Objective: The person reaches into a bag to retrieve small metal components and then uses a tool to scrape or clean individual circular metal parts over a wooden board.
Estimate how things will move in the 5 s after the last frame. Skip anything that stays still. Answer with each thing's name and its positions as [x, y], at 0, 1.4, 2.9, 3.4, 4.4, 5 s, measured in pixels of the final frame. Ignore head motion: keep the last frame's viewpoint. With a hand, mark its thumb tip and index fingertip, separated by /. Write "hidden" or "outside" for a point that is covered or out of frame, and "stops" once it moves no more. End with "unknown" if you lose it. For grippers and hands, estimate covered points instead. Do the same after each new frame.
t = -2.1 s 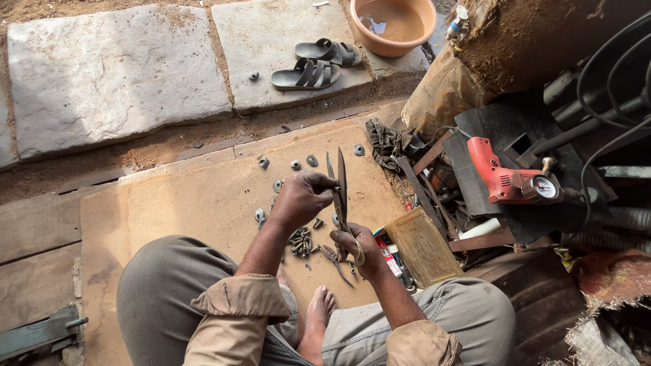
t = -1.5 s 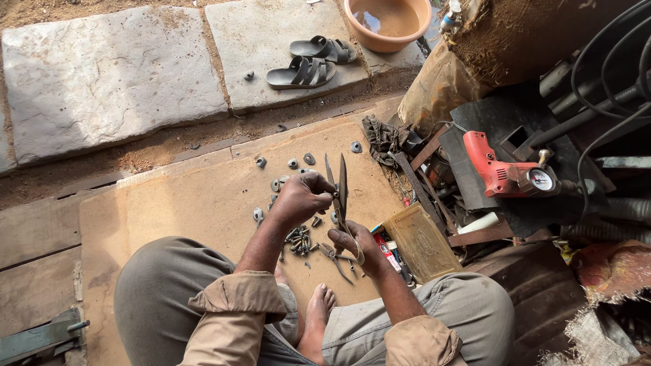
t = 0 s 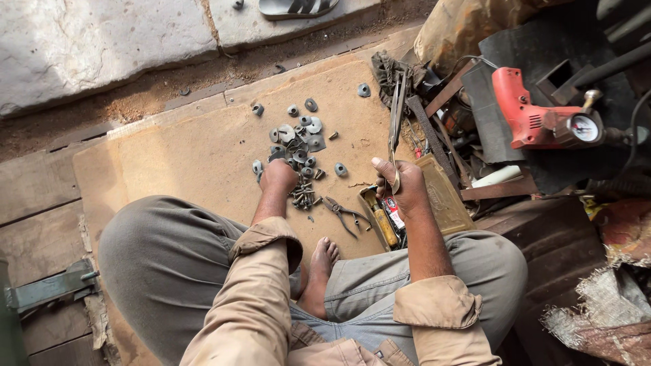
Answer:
large metal scissors: [394, 142] [341, 218] stops
left hand: [289, 173]/[289, 168] [282, 167]/[286, 158] [279, 160]/[273, 165] [273, 178]/[273, 163] [281, 200]/[276, 162] [292, 195]/[281, 176]
right hand: [377, 162]/[380, 174] [331, 174]/[332, 170] [321, 170]/[310, 161] [308, 184]/[295, 163] [314, 198]/[320, 171] [299, 201]/[297, 178]

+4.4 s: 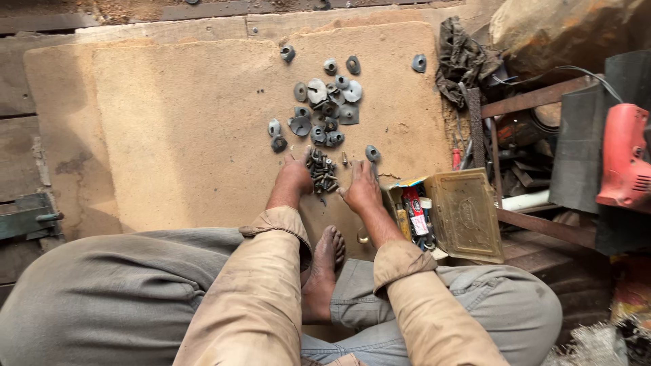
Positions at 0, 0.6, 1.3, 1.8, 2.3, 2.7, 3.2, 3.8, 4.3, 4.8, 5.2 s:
bunch of small metal valve stems: [321, 172] [319, 176] [352, 193] [385, 236] [446, 222] [472, 212] [451, 233] [443, 228] [517, 267] outside outside
left hand: [306, 190]/[308, 143] [317, 184]/[309, 158] [369, 198]/[357, 177] [310, 160]/[309, 146] [336, 203]/[351, 184] [335, 197]/[340, 191] [343, 168]/[343, 169] [414, 152]/[416, 165] [491, 198]/[484, 194] outside outside
right hand: [342, 194]/[355, 163] [323, 191]/[325, 163] [364, 174]/[347, 176] [393, 196]/[379, 203] [453, 176]/[434, 188] [473, 171]/[452, 180] [439, 180]/[419, 190] [438, 179]/[421, 177] [483, 186]/[466, 182] outside outside

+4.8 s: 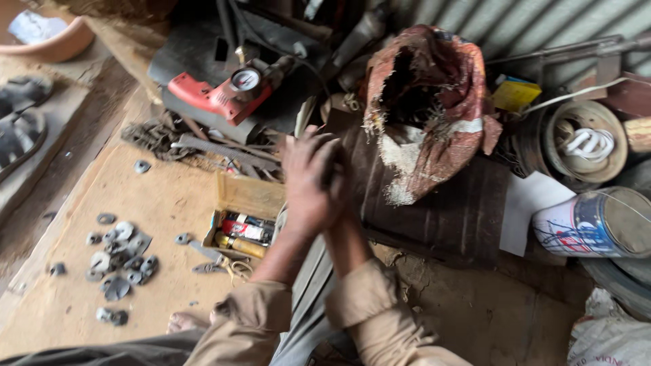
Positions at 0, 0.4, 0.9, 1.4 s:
bunch of small metal valve stems: [331, 168] [397, 165] hidden hidden
frayed red woven sack: [427, 107] [427, 107] [438, 104] [445, 92]
left hand: [337, 170]/[336, 141] [407, 176]/[380, 141] [378, 159]/[359, 152] [388, 166]/[374, 151]
right hand: [330, 155]/[309, 147] [421, 158]/[404, 148] [461, 73]/[442, 70] [517, 7]/[494, 11]

